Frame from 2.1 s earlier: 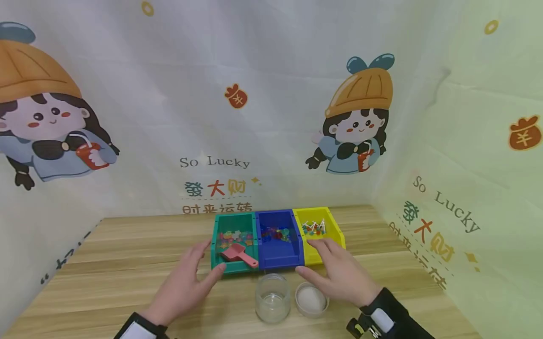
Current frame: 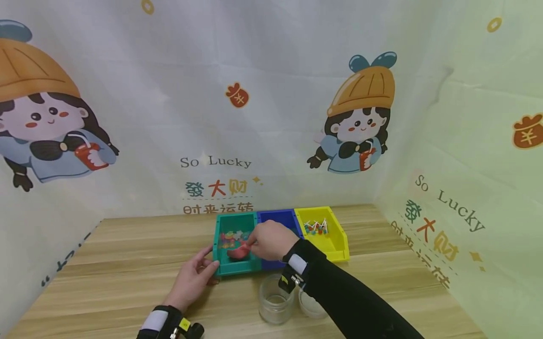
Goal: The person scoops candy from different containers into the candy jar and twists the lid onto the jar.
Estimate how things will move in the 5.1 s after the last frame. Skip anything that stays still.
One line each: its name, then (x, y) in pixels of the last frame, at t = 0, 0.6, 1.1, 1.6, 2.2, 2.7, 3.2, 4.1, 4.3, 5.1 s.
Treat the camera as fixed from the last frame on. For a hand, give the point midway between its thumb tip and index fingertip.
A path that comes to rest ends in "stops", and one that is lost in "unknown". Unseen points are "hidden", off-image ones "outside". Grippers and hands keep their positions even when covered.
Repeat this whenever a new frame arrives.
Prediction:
pink plastic scoop: (240, 252) (242, 248) (235, 245) (232, 242) (228, 238) (228, 235) (229, 231) (238, 230) (240, 229) (246, 228)

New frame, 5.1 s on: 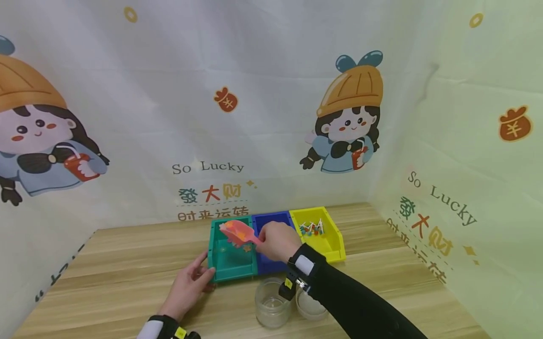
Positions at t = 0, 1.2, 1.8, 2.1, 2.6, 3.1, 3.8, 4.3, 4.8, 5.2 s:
pink plastic scoop: (240, 233) (261, 229) (273, 228) (279, 227) (292, 228) (304, 230) (305, 246) (300, 259) (298, 266) (295, 271)
left hand: (210, 252) (198, 252) (218, 250) (231, 257) (252, 272) (263, 286) stops
right hand: (254, 242) (275, 233) (287, 229) (294, 227) (307, 228) (317, 230) (318, 238) (313, 248) (307, 252) (303, 254)

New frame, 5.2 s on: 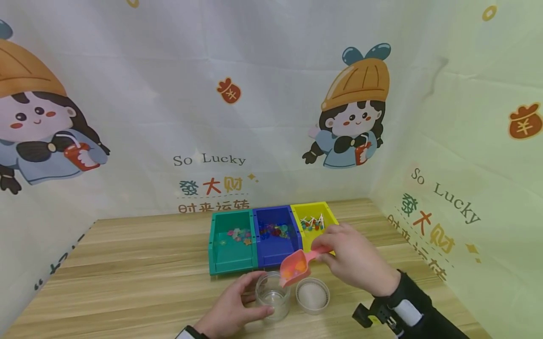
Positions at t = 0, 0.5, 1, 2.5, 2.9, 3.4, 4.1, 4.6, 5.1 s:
pink plastic scoop: (297, 266) (297, 265) (296, 267) (297, 266) (298, 266) (298, 261) (297, 243) (298, 228) (301, 225)
left hand: (265, 281) (265, 282) (265, 281) (265, 281) (265, 280) (256, 266) (237, 237) (217, 222) (206, 230)
right hand: (305, 249) (305, 249) (304, 250) (307, 252) (307, 252) (306, 248) (306, 233) (309, 223) (310, 220)

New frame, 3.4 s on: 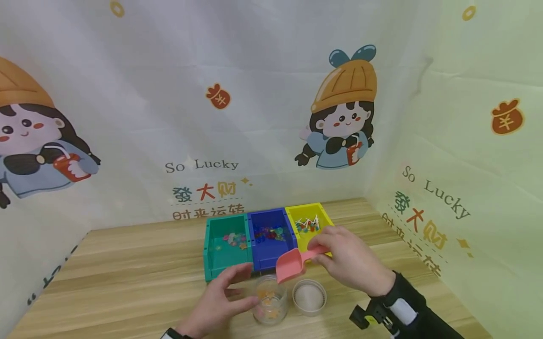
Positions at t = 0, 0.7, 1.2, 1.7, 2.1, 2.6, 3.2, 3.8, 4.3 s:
pink plastic scoop: (293, 264) (291, 245) (291, 230) (295, 227) (292, 233) (283, 242) (278, 250) (273, 243) (266, 240)
left hand: (251, 271) (232, 241) (211, 227) (201, 235) (204, 238) stops
right hand: (301, 250) (300, 235) (303, 224) (303, 222) (297, 226) (283, 237) (277, 245) (275, 241) (269, 238)

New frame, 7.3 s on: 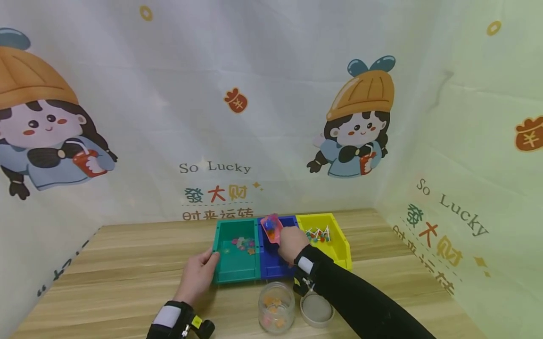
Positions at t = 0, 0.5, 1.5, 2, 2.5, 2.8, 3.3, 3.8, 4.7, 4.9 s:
pink plastic scoop: (273, 229) (275, 227) (279, 222) (283, 223) (285, 228) (289, 234) (297, 242) (301, 254) (303, 276) (302, 279)
right hand: (275, 241) (276, 241) (284, 234) (290, 232) (296, 233) (302, 236) (310, 242) (314, 252) (313, 263) (309, 264)

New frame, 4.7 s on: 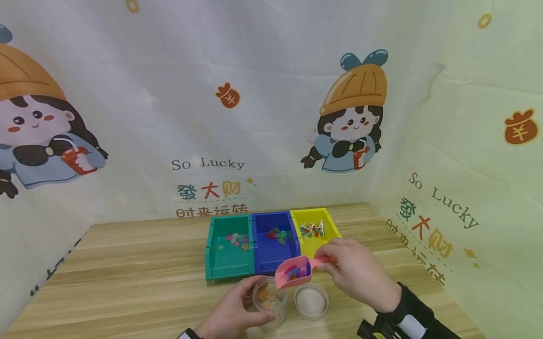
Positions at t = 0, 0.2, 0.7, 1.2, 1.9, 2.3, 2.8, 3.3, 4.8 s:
pink plastic scoop: (296, 271) (295, 274) (294, 276) (290, 274) (293, 275) (294, 275) (294, 272) (295, 258) (325, 213)
left hand: (266, 286) (266, 286) (266, 287) (266, 286) (267, 286) (268, 286) (265, 278) (252, 254) (204, 235)
right hand: (307, 259) (303, 260) (299, 260) (296, 259) (299, 261) (300, 261) (302, 258) (304, 249) (328, 212)

